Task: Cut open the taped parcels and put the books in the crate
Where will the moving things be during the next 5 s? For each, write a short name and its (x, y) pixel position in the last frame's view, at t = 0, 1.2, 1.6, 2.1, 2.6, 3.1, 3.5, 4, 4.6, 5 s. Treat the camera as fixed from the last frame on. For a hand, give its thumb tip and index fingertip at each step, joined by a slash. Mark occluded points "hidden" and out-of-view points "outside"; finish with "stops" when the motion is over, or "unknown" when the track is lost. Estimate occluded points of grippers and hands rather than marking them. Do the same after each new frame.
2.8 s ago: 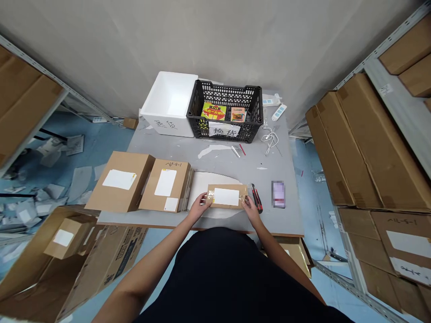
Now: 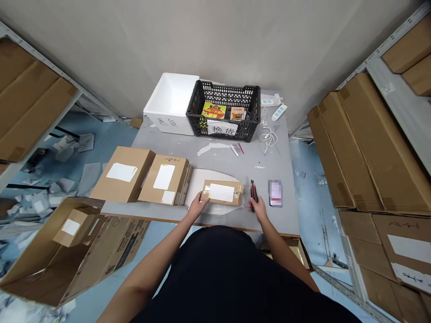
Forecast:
red and black utility knife: (253, 195) (219, 189) (220, 189) (220, 190) (226, 190) (231, 191) (235, 191) (248, 196) (253, 200) (254, 200)
right hand: (251, 196)/(252, 196) (223, 193)/(214, 187) (223, 194)/(213, 188) (226, 193)/(215, 188) (233, 193)/(222, 189) (238, 194)/(226, 190) (242, 196)/(232, 191) (255, 201)/(244, 195) (261, 206)/(251, 199) (266, 206)/(252, 199)

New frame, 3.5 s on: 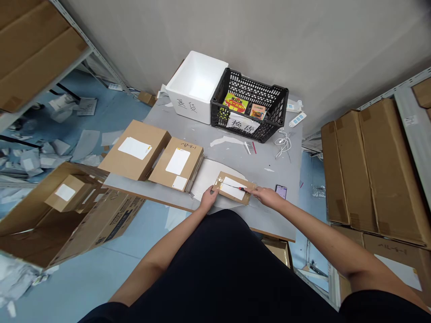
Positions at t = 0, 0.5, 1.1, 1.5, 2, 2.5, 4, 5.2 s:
red and black utility knife: (248, 190) (259, 197) (264, 202) (264, 202) (264, 204) (269, 212) (261, 210) (260, 210)
left hand: (218, 188)/(217, 187) (218, 188)/(217, 187) (219, 189)/(217, 186) (219, 188)/(217, 186) (219, 188)/(217, 186) (226, 194)/(228, 177) (230, 198)/(239, 181) (230, 197)/(239, 180)
right hand: (255, 196)/(245, 189) (266, 203)/(256, 195) (272, 209)/(262, 200) (276, 210)/(263, 200) (273, 212)/(262, 202) (270, 215)/(272, 205) (264, 214)/(263, 204) (261, 215)/(261, 205)

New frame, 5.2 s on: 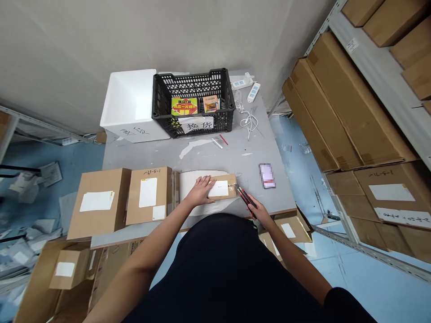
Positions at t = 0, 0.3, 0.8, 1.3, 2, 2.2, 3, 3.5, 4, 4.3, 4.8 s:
red and black utility knife: (246, 199) (246, 200) (251, 197) (232, 180) (238, 189) (237, 179) (241, 193) (243, 195) stops
left hand: (214, 201)/(215, 181) (214, 202)/(215, 181) (214, 200)/(214, 180) (212, 194)/(208, 183) (206, 196)/(203, 178) (206, 203)/(198, 188) (213, 205)/(215, 183) stops
right hand: (248, 204)/(247, 194) (249, 207)/(248, 196) (252, 205)/(253, 195) (233, 183)/(232, 181) (239, 192)/(239, 191) (237, 181)/(237, 180) (243, 198)/(242, 187) (246, 198)/(243, 188) (246, 199)/(243, 189) (245, 202)/(243, 193) (248, 202)/(246, 193)

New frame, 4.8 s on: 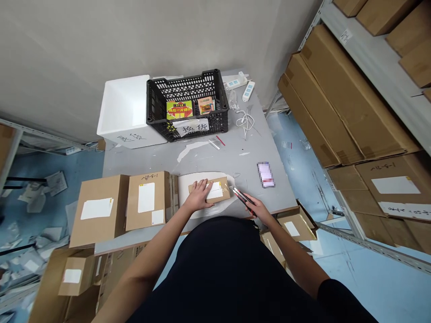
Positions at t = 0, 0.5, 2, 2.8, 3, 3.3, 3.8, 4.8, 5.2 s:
red and black utility knife: (242, 198) (240, 196) (242, 205) (237, 198) (237, 197) (236, 201) (239, 206) (243, 186) (244, 179)
right hand: (246, 203)/(244, 194) (242, 198)/(241, 189) (245, 210)/(243, 199) (241, 202)/(241, 193) (240, 203)/(240, 193) (240, 207)/(239, 196) (244, 211)/(242, 200) unknown

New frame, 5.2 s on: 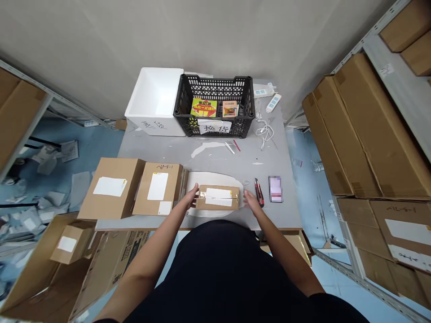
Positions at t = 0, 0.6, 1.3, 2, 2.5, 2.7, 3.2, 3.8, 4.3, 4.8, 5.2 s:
small taped cardboard parcel: (218, 197) (220, 177) (220, 186) (218, 198) stops
red and black utility knife: (259, 192) (259, 192) (259, 192) (257, 190) (253, 189) (231, 196) (210, 199) (211, 197) (212, 196) (220, 196) (230, 198)
left hand: (198, 184)/(203, 191) (205, 174)/(205, 169) (202, 183)/(202, 180) (204, 202)/(200, 194) stops

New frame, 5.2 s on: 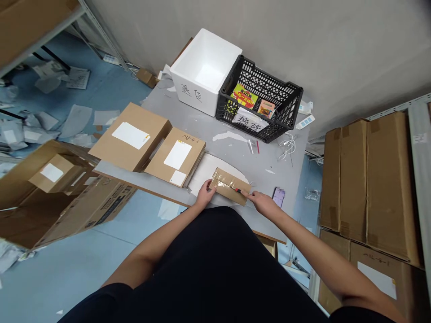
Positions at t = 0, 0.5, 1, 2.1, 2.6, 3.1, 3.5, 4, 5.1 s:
small taped cardboard parcel: (230, 187) (230, 187) (230, 188) (234, 186) (234, 187) (234, 187) (234, 187) (233, 187) (238, 185)
red and black utility knife: (244, 194) (258, 203) (273, 210) (263, 205) (265, 206) (265, 209) (263, 212) (260, 220) (257, 173)
left hand: (216, 187)/(213, 180) (216, 187)/(213, 180) (217, 189)/(211, 176) (226, 197)/(238, 181) (226, 198)/(238, 181) (226, 198)/(238, 181) (226, 198)/(239, 181) (226, 198)/(239, 182) (230, 193)/(230, 182)
right hand: (258, 201)/(242, 192) (274, 211)/(256, 201) (275, 219)/(271, 206) (260, 212)/(260, 200) (262, 212)/(261, 200) (263, 216)/(260, 203) (260, 219)/(259, 206) (257, 227)/(256, 214) (253, 176)/(252, 174)

